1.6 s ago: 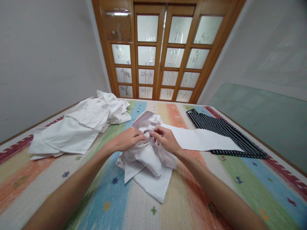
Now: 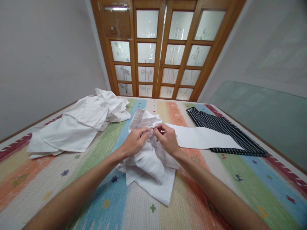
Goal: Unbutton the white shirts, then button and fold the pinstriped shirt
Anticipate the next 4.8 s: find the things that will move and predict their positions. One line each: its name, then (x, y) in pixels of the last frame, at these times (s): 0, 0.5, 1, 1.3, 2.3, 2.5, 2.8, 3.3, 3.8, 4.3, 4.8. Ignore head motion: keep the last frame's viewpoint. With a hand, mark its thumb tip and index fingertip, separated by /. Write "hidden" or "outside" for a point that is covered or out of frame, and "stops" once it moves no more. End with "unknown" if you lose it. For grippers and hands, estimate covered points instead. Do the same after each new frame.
white shirt: (151, 153) (157, 139) (154, 146) (153, 148) (152, 149) (152, 149) (154, 149) (159, 138) (159, 148) stops
left hand: (152, 135)/(158, 136) (130, 113)/(133, 112) (135, 119)/(137, 124) (141, 133)/(142, 141) (149, 132)/(150, 138) (149, 132)/(150, 138) (151, 135)/(153, 139) (134, 115)/(136, 117) (142, 131)/(141, 137) (153, 135)/(148, 142) (151, 133)/(151, 139)
right hand: (155, 129)/(156, 133) (186, 111)/(187, 116) (152, 128)/(151, 135) (149, 132)/(154, 138) (151, 131)/(155, 134) (151, 132)/(155, 135) (154, 132)/(157, 135) (185, 108)/(182, 114) (153, 133)/(157, 136) (152, 129)/(157, 135) (152, 130)/(158, 135)

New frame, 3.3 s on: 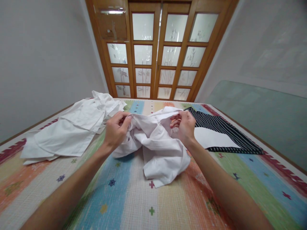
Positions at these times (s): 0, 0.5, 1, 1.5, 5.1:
white shirt: (156, 139) (156, 149) (154, 150) (154, 150) (70, 118)
black pinstriped shirt: (222, 128) (222, 128) (222, 128) (222, 128) (215, 129)
left hand: (130, 118)/(132, 119) (139, 133)/(138, 139) (150, 137)/(145, 144) (148, 134)/(148, 141) (75, 140)/(74, 128)
right hand: (181, 109)/(179, 115) (150, 135)/(154, 138) (149, 131)/(154, 137) (149, 132)/(155, 137) (203, 133)/(202, 136)

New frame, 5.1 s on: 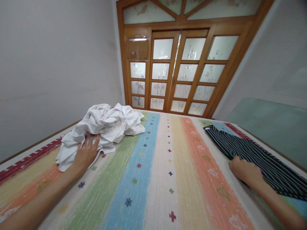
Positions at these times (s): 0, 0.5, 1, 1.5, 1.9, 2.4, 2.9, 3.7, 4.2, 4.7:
black pinstriped shirt: (249, 157) (236, 162) (197, 175) (199, 172) (196, 168) (192, 181) (186, 187) (190, 174) (183, 177) (177, 173)
left hand: (98, 146)/(99, 135) (112, 150)/(110, 147) (167, 180)/(167, 168) outside/(216, 206) (205, 201)/(201, 204) (200, 198)/(190, 203) (190, 171)/(184, 159) (142, 140)/(145, 138) (140, 141)/(139, 134) (159, 148)/(156, 139)
right hand: (232, 159)/(229, 162) (208, 158)/(212, 163) (207, 156)/(213, 162) (216, 169)/(213, 167) (218, 169)/(215, 160) (205, 170)/(203, 161) (192, 174)/(190, 156) (234, 157)/(236, 150) (217, 157)/(216, 152) (190, 149)/(191, 144)

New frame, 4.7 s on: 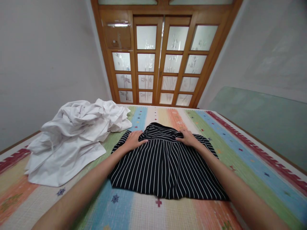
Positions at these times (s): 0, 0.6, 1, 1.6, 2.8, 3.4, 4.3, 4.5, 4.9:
black pinstriped shirt: (163, 163) (163, 140) (166, 147) (162, 159) (163, 150) (163, 151) stops
left hand: (146, 141)/(144, 133) (141, 116)/(143, 114) (133, 164)/(139, 159) (146, 161)/(147, 147) (162, 164)/(164, 164) (164, 163)/(166, 161) (152, 156)/(151, 158) (150, 161)/(149, 162) (159, 178)/(156, 175)
right hand: (176, 138)/(176, 133) (185, 117)/(183, 116) (194, 176)/(197, 179) (184, 154)/(183, 146) (169, 163)/(171, 165) (171, 164)/(166, 165) (179, 164)/(180, 167) (185, 166)/(184, 164) (169, 165)/(169, 163)

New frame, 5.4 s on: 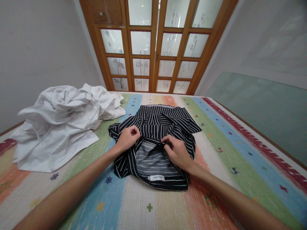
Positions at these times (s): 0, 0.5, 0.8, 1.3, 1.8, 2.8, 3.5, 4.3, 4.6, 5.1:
black pinstriped shirt: (155, 137) (155, 139) (155, 139) (155, 140) (155, 140) (156, 144) (155, 147) (156, 150) (156, 151) (157, 155)
left hand: (139, 136)/(139, 137) (156, 148)/(155, 149) (155, 147)/(155, 149) (157, 148)/(154, 148) (155, 147)/(153, 147) (142, 153)/(140, 151) (145, 157)/(142, 157) (155, 147)/(154, 152) stops
right hand: (167, 145)/(162, 145) (160, 146)/(159, 148) (159, 149)/(159, 150) (159, 149)/(156, 151) (159, 149)/(155, 152) (173, 145)/(175, 149) (164, 146)/(160, 146) (162, 147)/(157, 149) (160, 148)/(156, 151) (156, 152)/(157, 153)

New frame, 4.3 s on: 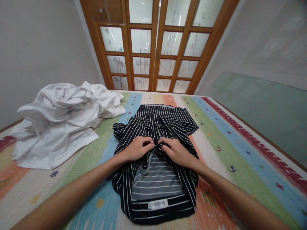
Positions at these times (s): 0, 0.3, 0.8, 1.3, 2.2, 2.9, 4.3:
black pinstriped shirt: (156, 148) (156, 149) (156, 153) (157, 154) stops
left hand: (155, 145)/(153, 150) (157, 146)/(155, 150) (156, 147)/(155, 152) (156, 146)/(155, 150) (156, 140)/(151, 143) (156, 141)/(150, 144) (160, 148)/(156, 147)
right hand: (162, 145)/(157, 147) (160, 147)/(156, 149) (155, 151)/(156, 151) (155, 150)/(159, 155) (159, 147)/(161, 150) (159, 146)/(161, 152) (159, 146)/(158, 149)

